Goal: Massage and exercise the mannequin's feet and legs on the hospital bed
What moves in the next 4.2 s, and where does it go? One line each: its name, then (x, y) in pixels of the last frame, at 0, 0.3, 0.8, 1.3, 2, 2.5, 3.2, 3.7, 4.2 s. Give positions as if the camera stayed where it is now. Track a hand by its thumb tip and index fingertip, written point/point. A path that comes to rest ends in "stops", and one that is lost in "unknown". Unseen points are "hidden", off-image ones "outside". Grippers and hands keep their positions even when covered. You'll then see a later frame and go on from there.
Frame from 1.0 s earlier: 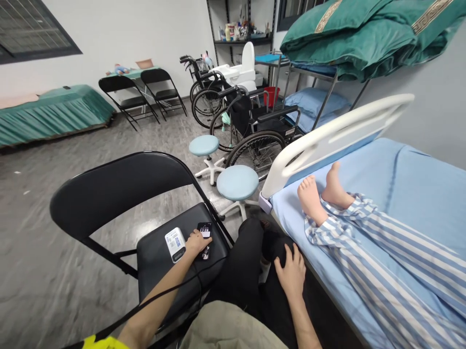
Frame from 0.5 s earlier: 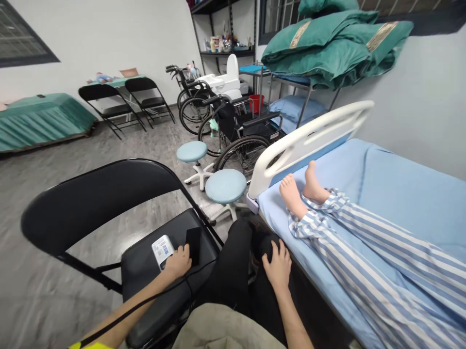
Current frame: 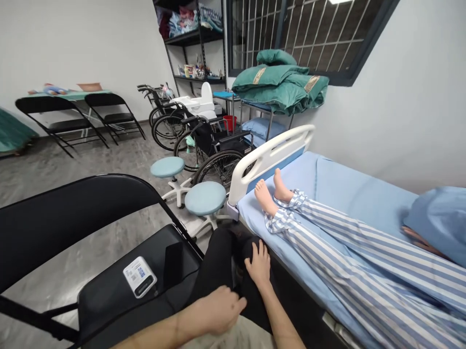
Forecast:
left hand: (245, 303)/(248, 303) (265, 238)/(271, 237) (285, 217)/(287, 215) (312, 235)/(317, 224) (256, 242)/(296, 229) (280, 263)/(276, 284) (265, 181)/(264, 183) (268, 183)/(264, 186) unknown

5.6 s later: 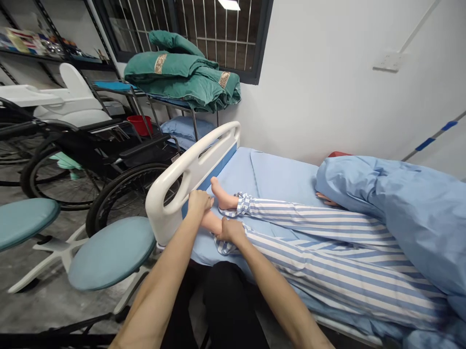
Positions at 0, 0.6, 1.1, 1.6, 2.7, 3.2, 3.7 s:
left hand: (211, 198)/(205, 201) (198, 199)/(194, 203) unknown

